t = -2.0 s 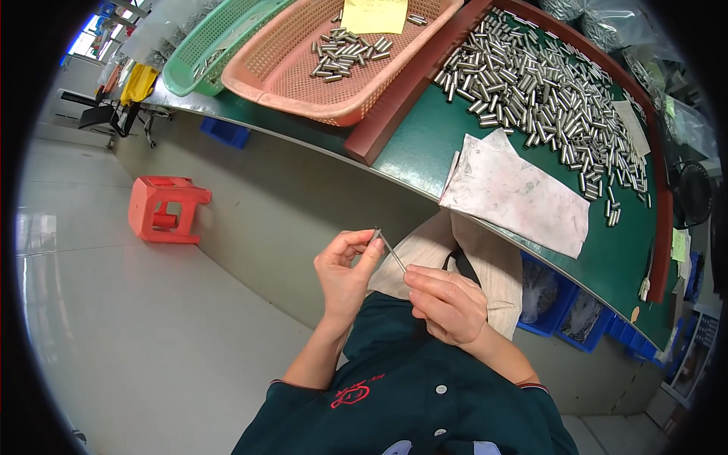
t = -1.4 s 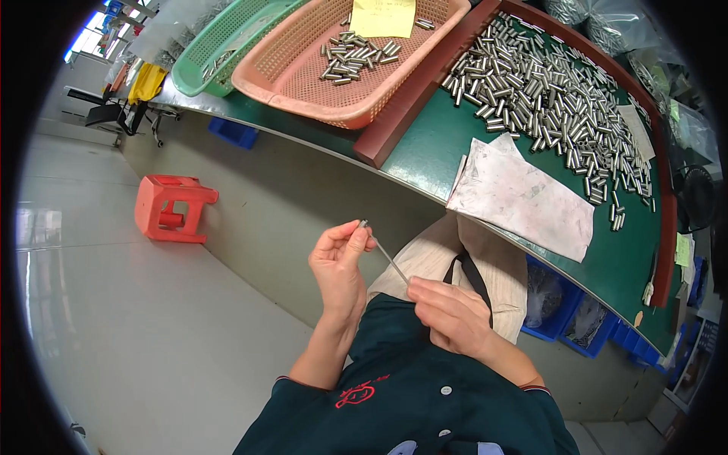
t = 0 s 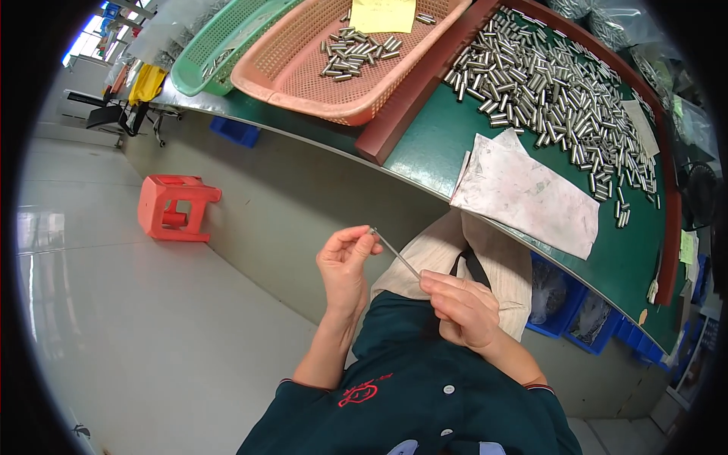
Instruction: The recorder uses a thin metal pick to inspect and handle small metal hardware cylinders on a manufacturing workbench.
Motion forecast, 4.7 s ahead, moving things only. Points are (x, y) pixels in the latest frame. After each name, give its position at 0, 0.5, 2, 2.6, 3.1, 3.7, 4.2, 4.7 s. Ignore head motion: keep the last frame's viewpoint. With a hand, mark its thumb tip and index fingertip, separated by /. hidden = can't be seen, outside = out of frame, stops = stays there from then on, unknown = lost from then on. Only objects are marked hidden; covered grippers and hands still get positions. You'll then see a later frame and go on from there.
small metal cylinder: (372, 231) (369, 240) (377, 237) (357, 237) (368, 239) (366, 236) (348, 228) (367, 237)
left hand: (366, 238)/(365, 229) (356, 240)/(364, 238) (361, 236)/(371, 235) (342, 232)/(354, 236) (351, 235)/(365, 239) (353, 237)/(362, 236) (337, 231)/(344, 227) (365, 242)/(361, 234)
right hand: (425, 305)/(434, 297) (436, 296)/(440, 291) (427, 313)/(434, 305) (432, 298)/(440, 292) (427, 291)/(434, 284) (413, 301)/(419, 292) (425, 328)/(439, 311) (422, 313)/(435, 295)

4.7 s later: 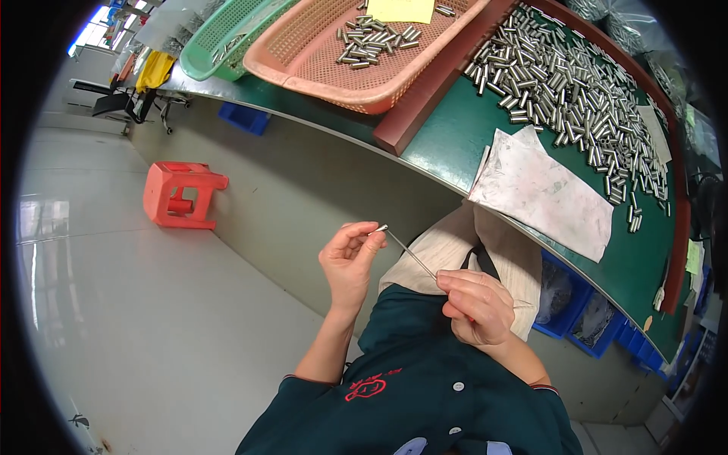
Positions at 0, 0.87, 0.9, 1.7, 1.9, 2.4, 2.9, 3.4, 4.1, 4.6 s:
thin metal pick with red handle: (431, 274) (433, 277) (434, 277) (550, 281) (560, 277) (545, 260) (455, 269) (447, 261) (450, 253) (438, 259)
small metal cylinder: (380, 230) (392, 231) (393, 230) (366, 238) (357, 241) (387, 235) (397, 230) (396, 229) (384, 229) (384, 230)
left hand: (377, 235)/(374, 226) (385, 237)/(383, 230) (384, 236)/(382, 228) (355, 449)/(371, 435) (343, 251)/(353, 243) (376, 235)/(382, 230) (387, 232)/(389, 226) (387, 231)/(387, 225) (373, 231)/(372, 226) (374, 233)/(371, 227)
right hand: (435, 310)/(450, 292) (428, 314)/(445, 303) (428, 317)/(445, 305) (597, 363)/(607, 329) (599, 340)/(606, 310) (592, 310)/(594, 283) (482, 309)/(495, 292) (471, 284)/(477, 274) (466, 282)/(480, 268) (457, 279)/(463, 270)

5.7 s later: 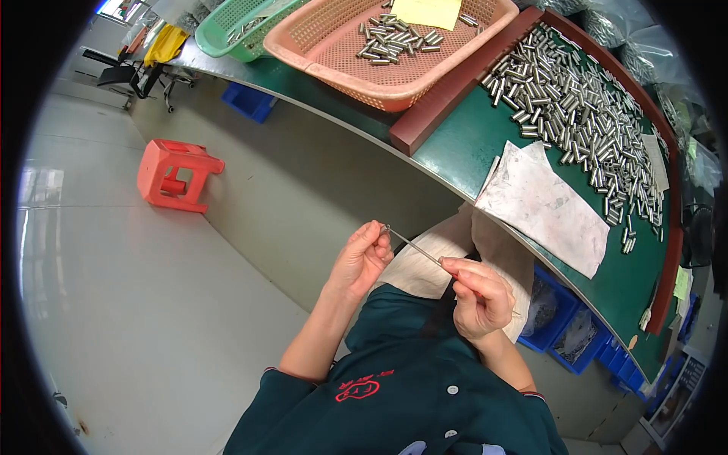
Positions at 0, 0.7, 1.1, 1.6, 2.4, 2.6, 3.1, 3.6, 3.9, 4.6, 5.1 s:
thin metal pick with red handle: (437, 263) (454, 269) (457, 271) (483, 279) (624, 281) (622, 277) (619, 282) (620, 282) (620, 283) (481, 276) (446, 273)
small metal cylinder: (383, 229) (379, 229) (388, 233) (402, 239) (419, 152) (419, 145) hidden hidden hidden hidden (419, 57)
left hand: (368, 222)/(376, 231) (364, 224)/(375, 231) (373, 228)/(380, 232) (403, 247)/(403, 233) (457, 166)/(451, 140) (459, 156)/(448, 130) (464, 57)/(464, 37) (562, 148)/(570, 147) (566, 152)/(576, 150) (394, 230)/(394, 225) (385, 240)/(385, 234)
right hand: (447, 281)/(460, 273) (461, 311)/(479, 298) (471, 311)/(488, 296) (504, 326)/(518, 307) (630, 321)/(630, 309) (628, 315)/(628, 304) (627, 315)/(628, 308) (625, 314)/(628, 307) (625, 311)/(628, 306) (503, 324)/(521, 307) (467, 312)/(479, 296)

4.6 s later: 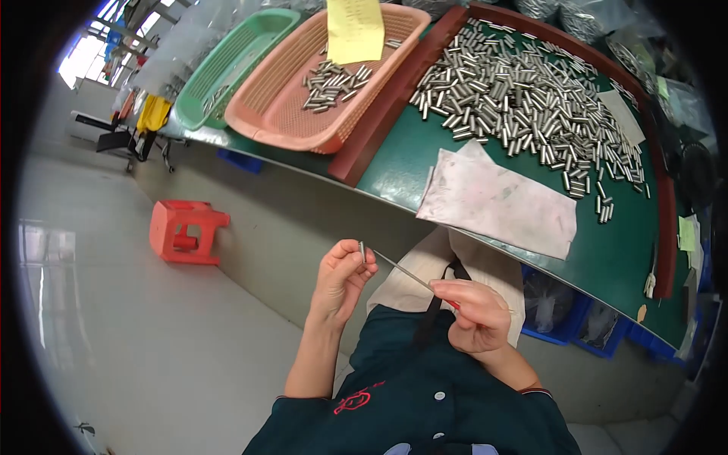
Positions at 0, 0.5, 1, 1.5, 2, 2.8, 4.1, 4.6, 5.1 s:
thin metal pick with red handle: (420, 281) (392, 283) (390, 283) (391, 286) (381, 287) (389, 290) (392, 301) (387, 291) (389, 287)
small metal cylinder: (363, 250) (360, 259) (361, 259) (362, 259) (351, 253) (352, 259) (348, 253) (358, 259) (358, 262)
left hand: (355, 255)/(356, 250) (354, 265)/(353, 260) (356, 264)/(355, 259) (360, 267)/(358, 260) (352, 263)/(348, 256) (342, 261)/(352, 257) (342, 258)/(347, 251) (350, 266)/(356, 258) (350, 268)/(355, 260)
right hand: (453, 322)/(465, 303) (418, 315)/(426, 299) (414, 313)/(422, 297) (403, 313)/(416, 300) (389, 319)/(398, 306) (398, 317)/(407, 307) (399, 338)/(409, 321) (394, 323)/(404, 307) (397, 316)/(408, 301)

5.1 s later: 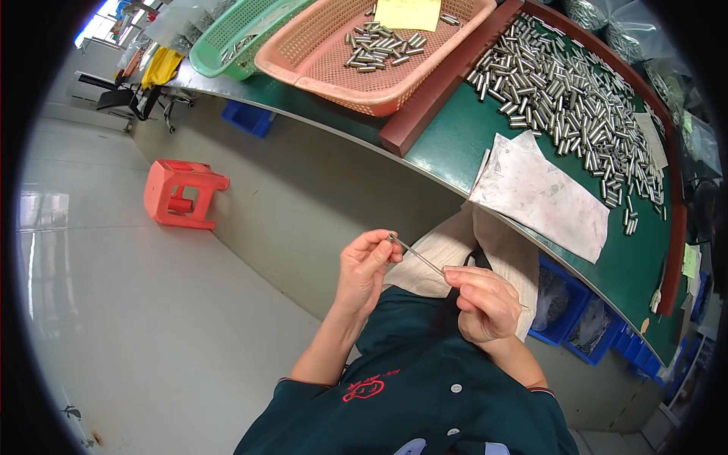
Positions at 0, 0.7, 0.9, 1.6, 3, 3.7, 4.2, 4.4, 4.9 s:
thin metal pick with red handle: (438, 270) (444, 279) (452, 278) (448, 269) (447, 272) (436, 270) (444, 286) (473, 272) (591, 218)
small metal cylinder: (391, 238) (395, 239) (385, 233) (395, 238) (392, 244) (383, 237) (392, 241) (386, 225) (533, 190)
left hand: (382, 244)/(388, 235) (385, 244)/(392, 236) (376, 237)/(385, 231) (384, 243)/(392, 237) (380, 240)/(396, 243) (370, 232)/(387, 238) (376, 235)/(392, 239) (374, 226)/(385, 224) (520, 191)/(529, 180)
right hand: (442, 302)/(459, 287) (459, 313)/(470, 297) (469, 314)/(482, 296) (466, 293)/(473, 280) (462, 298)/(472, 282) (451, 299)/(459, 283) (445, 322)/(470, 300) (498, 312)/(509, 295) (620, 251)/(618, 242)

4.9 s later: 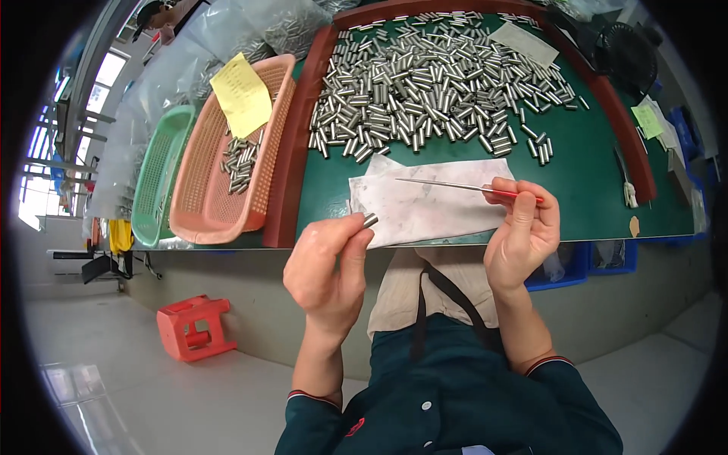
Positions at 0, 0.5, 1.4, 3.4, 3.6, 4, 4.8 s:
small metal cylinder: (370, 221) (377, 243) (314, 282) (343, 290) (344, 288) (330, 283) (329, 290)
left hand: (361, 229)/(355, 220) (380, 236)/(373, 229) (294, 276)/(314, 280) (332, 292)/(338, 288) (334, 291)/(338, 286) (325, 291)/(325, 284) (320, 293)/(326, 277)

